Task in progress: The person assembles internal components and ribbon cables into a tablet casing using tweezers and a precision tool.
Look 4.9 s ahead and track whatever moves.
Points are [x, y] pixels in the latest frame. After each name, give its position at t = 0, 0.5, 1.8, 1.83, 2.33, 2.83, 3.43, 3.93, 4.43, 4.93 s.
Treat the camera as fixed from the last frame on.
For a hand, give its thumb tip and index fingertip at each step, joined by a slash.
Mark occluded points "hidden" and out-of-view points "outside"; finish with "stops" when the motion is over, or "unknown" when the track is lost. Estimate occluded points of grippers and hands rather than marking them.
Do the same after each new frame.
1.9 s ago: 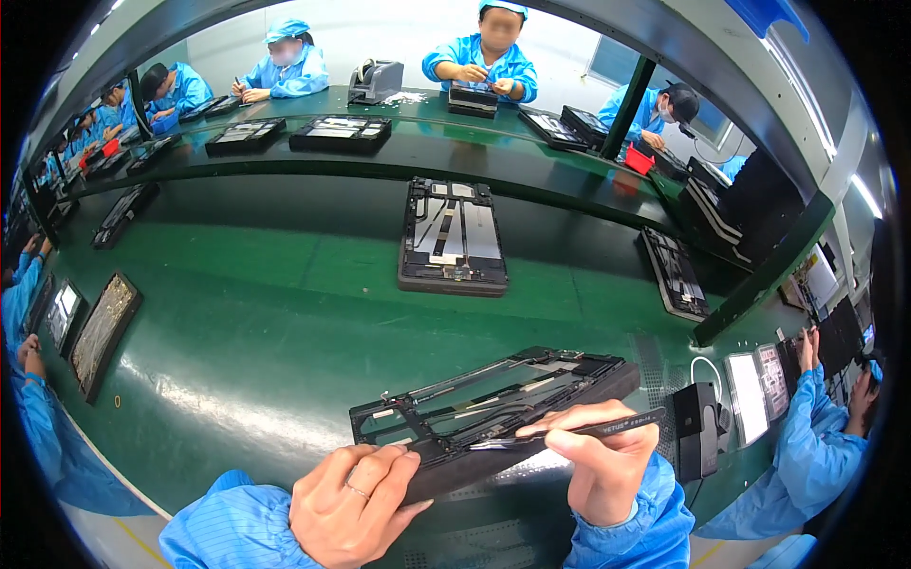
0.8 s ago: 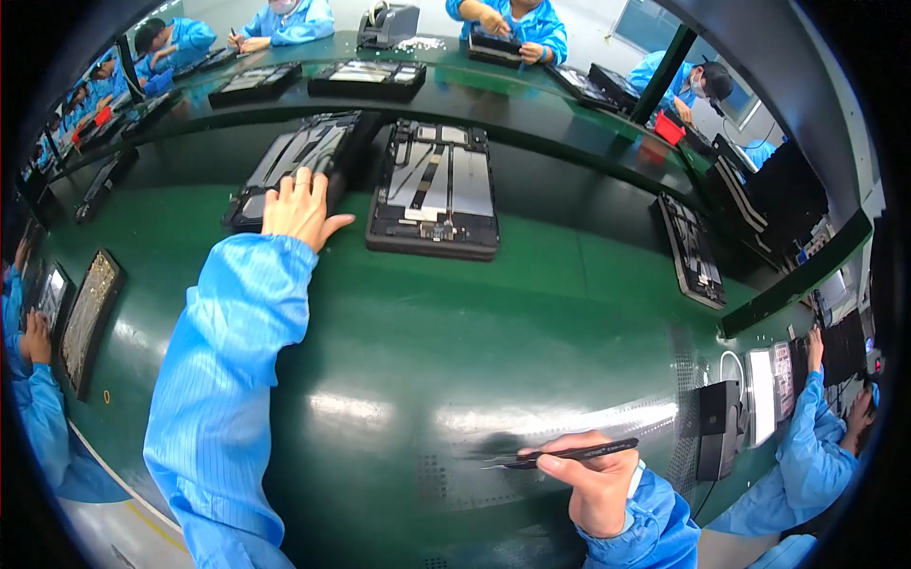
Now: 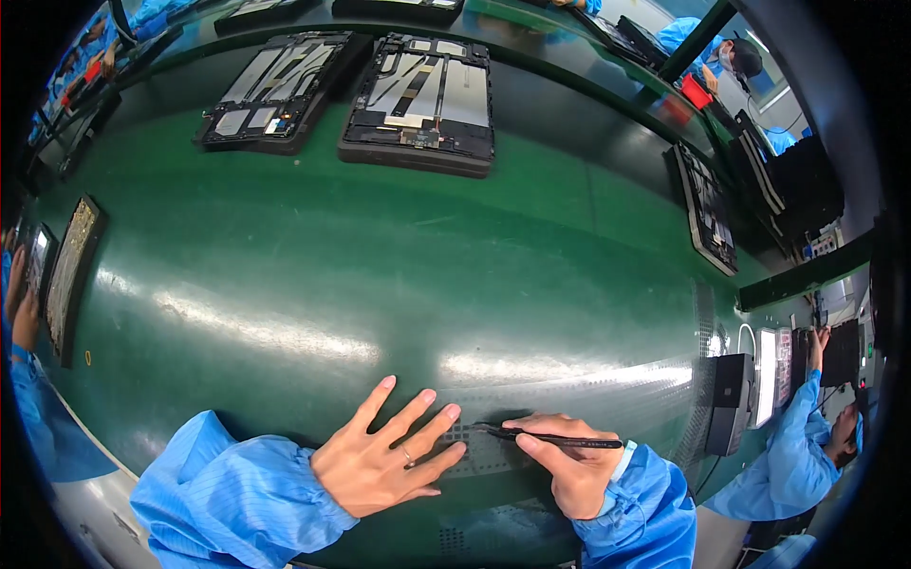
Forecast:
black tweezers: [549, 438] [582, 418] [561, 147] [584, 151] [751, 385] [784, 505] [777, 505] [774, 508] [757, 530] [768, 511]
open tablet on black foam pad: [420, 104] [420, 104] [456, 102] [471, 103] [646, 311] [710, 448] [702, 448] [703, 451] [675, 457] [696, 443]
left hand: [431, 492]/[453, 450] [471, 487]/[497, 439] [405, 186]/[416, 127] [422, 192]/[434, 135] [636, 453]/[657, 395] [653, 551]/[700, 534] [651, 549]/[697, 534] [651, 550]/[692, 537] [607, 565]/[648, 560] [646, 545]/[697, 538]
right hand: [522, 443]/[520, 424] [559, 423]/[556, 413] [556, 145]/[548, 141] [581, 149]/[571, 146] [763, 379]/[759, 375] [775, 517]/[778, 508] [760, 518]/[768, 504] [758, 519]/[766, 506] [736, 543]/[744, 529] [740, 515]/[765, 508]

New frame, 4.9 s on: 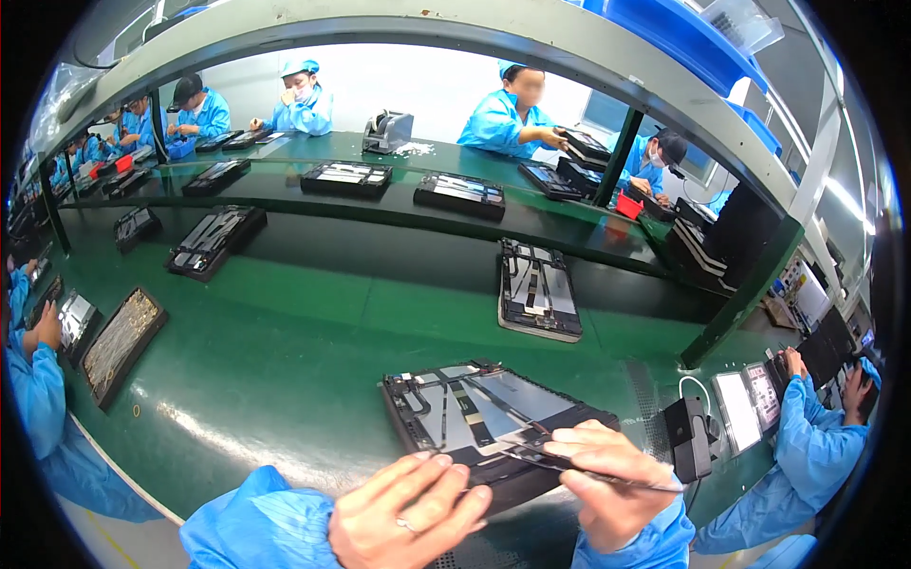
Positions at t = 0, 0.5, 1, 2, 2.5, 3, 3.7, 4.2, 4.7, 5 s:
black tweezers: [591, 474] [680, 379] [630, 367] [596, 511] [597, 510] [605, 492] [677, 415] [681, 416] [602, 433] [308, 434]
open tablet on black foam pad: [492, 430] [567, 404] [564, 422] [567, 444] [571, 442] [574, 431] [606, 416] [611, 415] [430, 418] [297, 397]
left hand: [472, 520]/[488, 492] [481, 442]/[461, 384] [509, 474]/[523, 436] [548, 516]/[549, 492] [541, 511]/[553, 487] [544, 505]/[554, 477] [568, 493]/[584, 450] [568, 497]/[589, 451] unknown
right hand: [551, 480]/[563, 462] [675, 374]/[674, 365] [647, 362]/[640, 359] [573, 527]/[569, 522] [575, 525]/[570, 521] [588, 506]/[582, 505] [664, 424]/[661, 417] [664, 426]/[662, 418] [575, 444]/[573, 433] [291, 442]/[289, 423]

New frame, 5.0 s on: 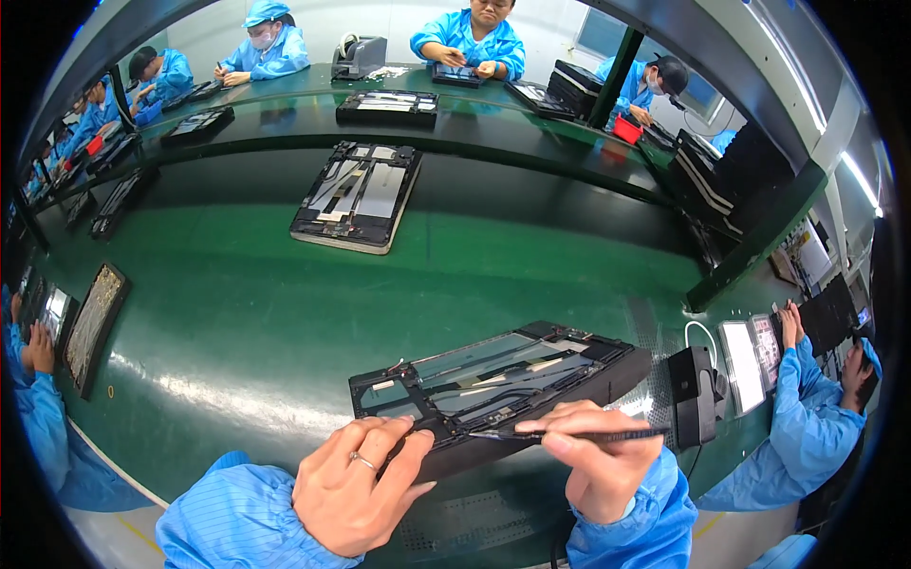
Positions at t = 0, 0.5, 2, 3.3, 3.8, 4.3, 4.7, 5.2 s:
black tweezers: [576, 435] [530, 486] [485, 412] [438, 241] [345, 235] [395, 215] [600, 352] [788, 403]
open tablet on black foam pad: [492, 391] [443, 399] [467, 216] stops
open tablet on grey-edged foam pad: [357, 196] [357, 196] [357, 196] [357, 196] [314, 200] [371, 180] [815, 363] [768, 413]
left hand: [413, 486]/[426, 439] [355, 472]/[361, 440] [416, 470]/[429, 437] [320, 282]/[306, 250] [272, 217]/[265, 213] [278, 270]/[279, 227] [370, 475]/[353, 440] [677, 467]/[713, 434]
right hand: [547, 449]/[548, 431] [501, 491]/[528, 477] [465, 418]/[462, 405] [430, 244]/[427, 244] [340, 233]/[338, 232] [396, 208]/[387, 209] [610, 352]/[591, 351] [798, 394]/[798, 382]

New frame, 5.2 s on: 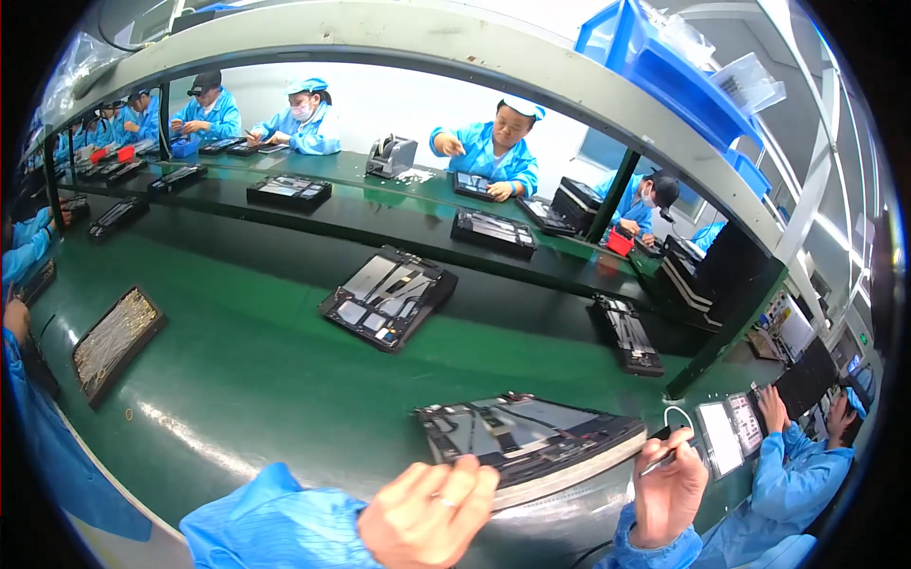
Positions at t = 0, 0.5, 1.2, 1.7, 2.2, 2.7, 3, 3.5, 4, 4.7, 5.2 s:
black tweezers: [660, 461] [682, 475] [698, 451] [693, 449] [693, 437] [709, 431] [707, 433] [729, 390] [651, 377] [412, 494] [166, 444]
open tablet on grey-edged foam pad: [524, 445] [598, 460] [631, 443] [627, 440] [637, 429] [656, 425] [665, 420] [669, 411] [604, 414] [407, 420] [202, 378]
left hand: [471, 507]/[482, 468] [556, 520]/[573, 486] [598, 499]/[615, 469] [594, 498]/[611, 466] [612, 480]/[625, 451] [632, 475]/[663, 454] [678, 465]/[691, 445] [613, 438]/[619, 407] [583, 436]/[596, 411] [340, 469]/[351, 456] [153, 415]/[154, 401]
right hand: [676, 449]/[674, 435] [673, 484]/[672, 475] [688, 458]/[684, 450] [683, 457]/[679, 446] [684, 444]/[681, 435] [699, 439]/[698, 430] [691, 427]/[701, 415] [729, 386]/[726, 382] [656, 375]/[649, 371] [384, 499]/[383, 488] [152, 445]/[156, 433]

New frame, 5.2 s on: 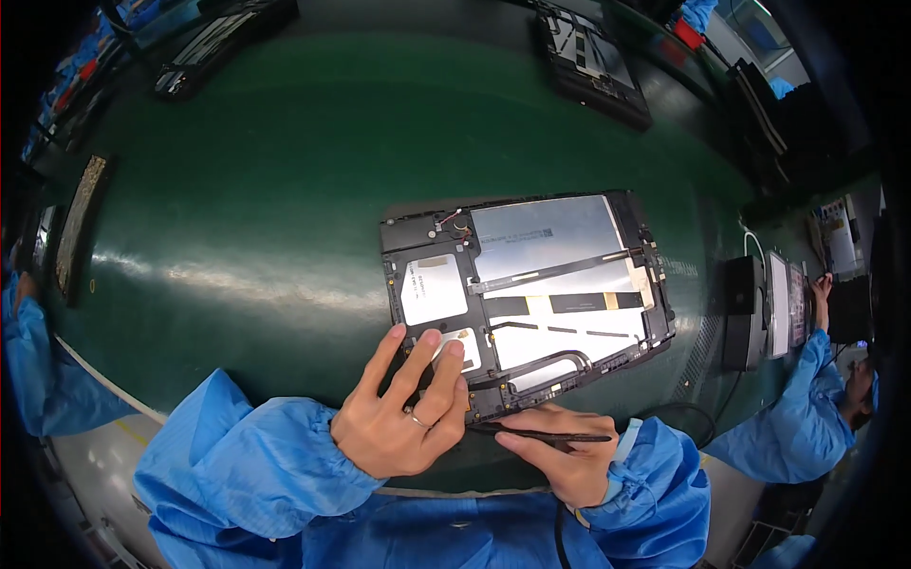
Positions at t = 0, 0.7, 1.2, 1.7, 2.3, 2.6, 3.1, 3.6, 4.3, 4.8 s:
black tweezers: [547, 434] [503, 443] [546, 442] [603, 333] [604, 319] [606, 323] [605, 326] [594, 339] [640, 341] [655, 339]
open tablet on grey-edged foam pad: [527, 302] [475, 306] [485, 291] [490, 255] [494, 249] [494, 251] [494, 254] [487, 253] [539, 258] [571, 261]
left hand: [452, 400]/[456, 386] [404, 396]/[405, 388] [402, 390]/[414, 369] [389, 345]/[398, 309] [387, 341]/[392, 297] unknown
right hand: [511, 447]/[507, 429] [461, 446]/[459, 429] [515, 442]/[510, 431] [573, 331]/[583, 316] [570, 320]/[584, 300] [573, 317]/[581, 304] [572, 322]/[575, 306] [555, 340]/[558, 319] [608, 343]/[605, 331] [628, 341]/[623, 330]

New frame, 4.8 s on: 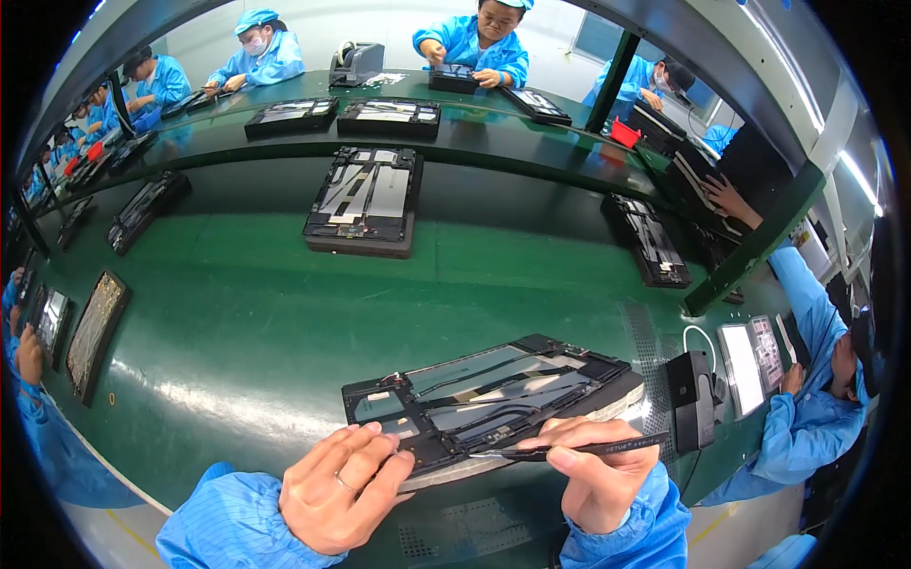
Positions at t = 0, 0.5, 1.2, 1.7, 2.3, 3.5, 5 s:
black tweezers: [581, 451] [587, 448] [626, 427] [602, 435] [552, 468] [576, 377] [541, 376]
open tablet on grey-edged foam pad: [490, 405] [498, 398] [509, 388] [443, 213] [455, 222] stops
open tablet on black foam pad: [364, 201] [364, 201] [364, 201] [364, 201] [364, 201] [364, 201] [500, 375]
right hand: [555, 458]/[549, 450] [561, 454]/[552, 448] [621, 434]/[617, 425] [595, 443]/[598, 430] [525, 481]/[521, 462] [578, 378]/[575, 377] [545, 378]/[524, 382]

